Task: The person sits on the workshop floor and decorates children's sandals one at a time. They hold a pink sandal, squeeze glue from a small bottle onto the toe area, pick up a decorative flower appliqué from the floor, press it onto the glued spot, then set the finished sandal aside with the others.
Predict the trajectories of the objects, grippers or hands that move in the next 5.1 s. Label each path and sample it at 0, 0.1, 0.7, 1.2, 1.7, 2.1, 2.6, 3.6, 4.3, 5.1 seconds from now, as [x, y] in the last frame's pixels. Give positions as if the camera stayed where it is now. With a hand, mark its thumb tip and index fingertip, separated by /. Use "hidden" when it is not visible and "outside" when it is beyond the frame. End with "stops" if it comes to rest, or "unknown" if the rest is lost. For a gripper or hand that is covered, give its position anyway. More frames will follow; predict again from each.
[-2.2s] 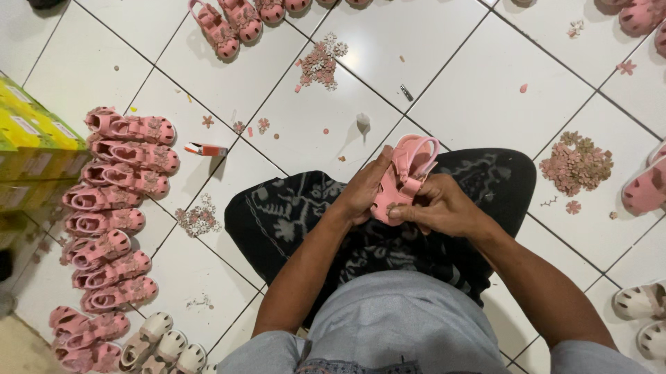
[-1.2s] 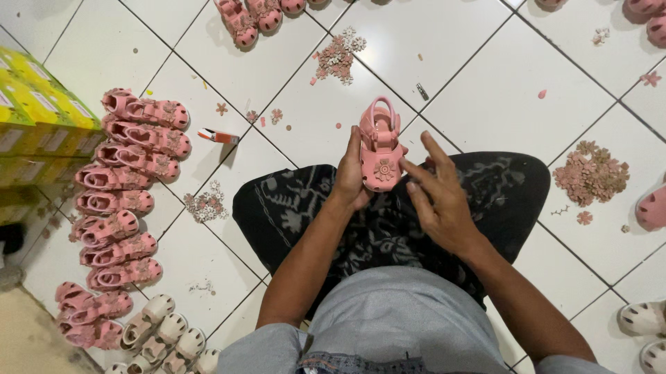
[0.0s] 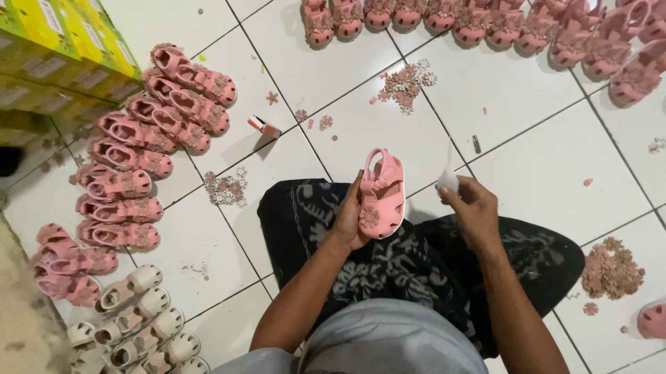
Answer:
pink child's sandal: [382, 194] [386, 197] [402, 213] [402, 213] [404, 214] [405, 216] [405, 219] [369, 208] [409, 215] [504, 269]
small white glue bottle: [448, 182] [468, 193] [474, 240] [478, 242] [480, 245] [481, 245] [477, 243] [433, 164] [422, 168] [422, 168]
left hand: [363, 176]/[389, 176] [371, 182]/[393, 180] [380, 198]/[407, 194] [382, 201]/[408, 194] [383, 200]/[411, 193] [384, 200]/[414, 196] [383, 205]/[412, 199] [360, 200]/[376, 191] [402, 200]/[413, 212] [513, 255]/[517, 264]
right hand: [443, 188]/[444, 180] [471, 201]/[464, 192] [470, 244]/[484, 228] [473, 247]/[486, 232] [476, 249]/[490, 237] [476, 249]/[490, 238] [473, 249]/[489, 235] [429, 164]/[437, 157] [503, 217]/[510, 210] [602, 311]/[603, 320]

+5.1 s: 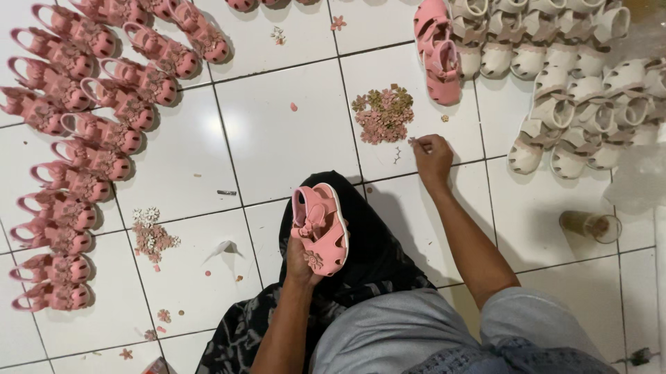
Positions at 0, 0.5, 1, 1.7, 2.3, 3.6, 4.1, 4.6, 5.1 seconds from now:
pink child's sandal: [321, 230] [296, 240] [279, 264] [280, 272] [278, 301] [262, 291] [266, 296] [277, 334] [239, 289]
pink flower appliqué: [413, 142] [351, 171] [271, 265] [273, 261] [270, 298] [280, 269] [263, 267] [248, 266] [235, 265]
left hand: [305, 222]/[325, 209] [275, 238]/[286, 240] [263, 262]/[275, 233] [260, 268]/[273, 241] [259, 261]/[291, 253] [249, 331]/[252, 270] [259, 343]/[252, 279] [264, 289]/[297, 279] [196, 296]/[224, 263]
right hand: [408, 132]/[417, 132] [358, 168]/[353, 161] [279, 264]/[276, 259] [275, 258]/[280, 254] [287, 305]/[250, 286] [292, 271]/[285, 269] [295, 281]/[289, 277] [291, 334]/[277, 332] [232, 316]/[205, 300]

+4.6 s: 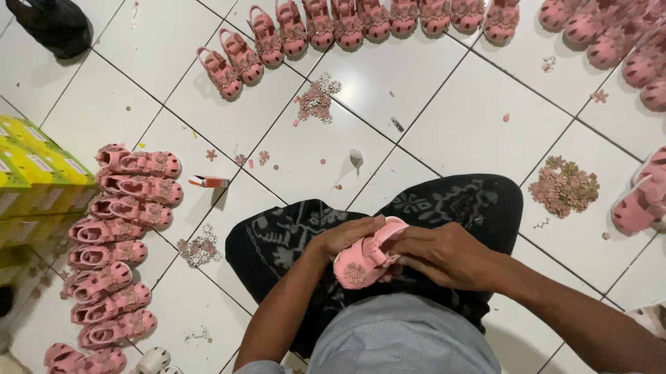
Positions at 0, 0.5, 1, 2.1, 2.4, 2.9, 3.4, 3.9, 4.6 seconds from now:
pink child's sandal: [369, 255] [360, 200] [323, 199] [308, 190] [302, 192] [302, 193] [304, 194] [306, 195] [310, 197]
small white glue bottle: [356, 158] [356, 158] [356, 158] [408, 201] [391, 222] [374, 223] [372, 223] [371, 226] [366, 225]
pink flower appliqué: [392, 192] [376, 182] [327, 175] [309, 162] [296, 165] [296, 167] [300, 168] [303, 169] [306, 170]
left hand: [382, 217]/[404, 236] [332, 173]/[367, 173] [291, 187]/[328, 176] [302, 206]/[305, 181] [298, 211]/[298, 184] [299, 213]/[297, 182] [303, 213]/[297, 182] [304, 214]/[300, 182] [309, 215]/[302, 184]
right hand: [401, 264]/[390, 252] [374, 209]/[369, 180] [366, 173]/[379, 150] [416, 207]/[416, 198] [403, 224]/[407, 209] [389, 223]/[390, 209] [388, 223]/[388, 211] stops

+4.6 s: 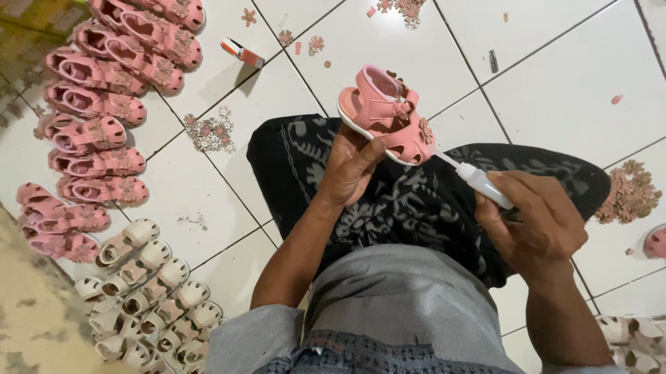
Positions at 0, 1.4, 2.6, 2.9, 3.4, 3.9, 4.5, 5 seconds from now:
pink child's sandal: [387, 117] [348, 97] [373, 37] [365, 27] [362, 42] [367, 70] [379, 92] [378, 106]
small white glue bottle: [483, 184] [454, 82] [449, 88] stops
pink flower appliqué: [396, 81] [343, 61] [370, 2] outside [357, 8] [363, 33] [375, 55] [380, 72]
small pink flower appliqué: hidden hidden hidden outside outside [443, 66] [442, 120] [407, 132]
left hand: [383, 141]/[377, 97] [346, 118]/[339, 87] [364, 53]/[364, 31] [358, 40]/[360, 24] [356, 58]/[357, 37] [362, 89]/[360, 62] [373, 116]/[372, 87] [378, 132]/[373, 100]
right hand: [481, 187]/[496, 176] [446, 83]/[459, 78] outside outside [454, 1]/outside [457, 60]/[452, 49] [453, 125]/[450, 118] [422, 133]/[424, 135]

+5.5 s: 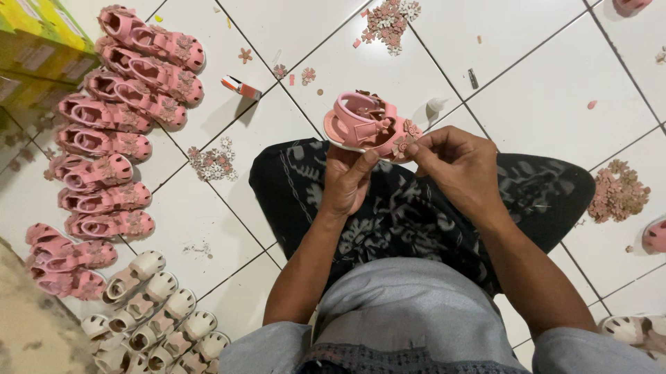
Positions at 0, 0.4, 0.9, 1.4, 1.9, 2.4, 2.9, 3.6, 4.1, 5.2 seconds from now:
pink child's sandal: [373, 128] [379, 128] [396, 130] [403, 145] [415, 151] [407, 131] [405, 134] [415, 146] [389, 126] [364, 121]
pink flower appliqué: [371, 98] [387, 94] hidden hidden hidden hidden hidden hidden [412, 102] [376, 93]
small pink flower appliqué: [402, 148] [402, 151] [388, 167] [391, 163] [393, 160] [395, 156] [399, 158] [386, 155] [376, 153] [352, 150]
left hand: [374, 153]/[368, 120] [372, 145]/[377, 117] [363, 121]/[402, 133] [379, 137]/[399, 151] [399, 143]/[409, 138] [374, 117]/[413, 124] [374, 122]/[407, 132] [391, 139]/[405, 129] [360, 110]/[400, 106] [330, 114]/[367, 102]
right hand: [413, 145]/[415, 147] [432, 143]/[437, 147] [416, 154]/[414, 133] [388, 180]/[394, 182] [398, 179]/[403, 188] [411, 171]/[412, 147] [412, 169]/[415, 162] [395, 177]/[398, 178] [422, 141]/[427, 112] [422, 114]/[447, 91]

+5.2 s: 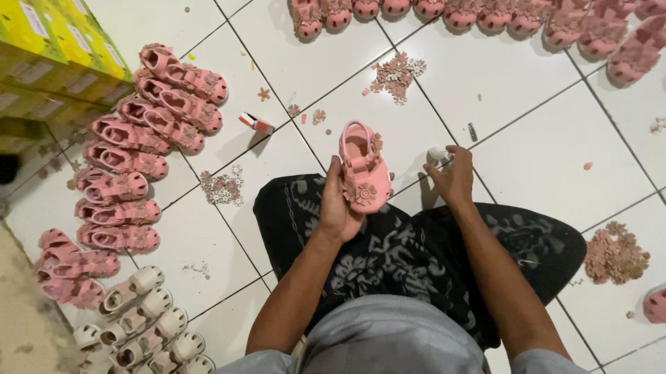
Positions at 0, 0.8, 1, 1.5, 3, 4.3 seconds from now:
pink child's sandal: [364, 167] [380, 172] [376, 174] [380, 173] [385, 176] [309, 181]
small white glue bottle: [437, 157] [483, 228] [474, 243] [448, 248] [451, 247] [422, 152]
pink flower appliqué: [377, 143] [388, 149] [386, 151] [389, 151] [395, 154] [305, 159]
small pink flower appliqué: [351, 193] [366, 205] [362, 206] [365, 207] [368, 208] hidden
left hand: [333, 159]/[369, 150] [348, 163]/[381, 153] [344, 167]/[378, 154] [348, 167]/[386, 157] [353, 170]/[385, 157] [279, 186]/[307, 166]
right hand: [424, 161]/[448, 142] [488, 231]/[494, 219] [485, 243]/[493, 230] [459, 242]/[472, 232] [460, 245]/[473, 232] [417, 144]/[428, 141]

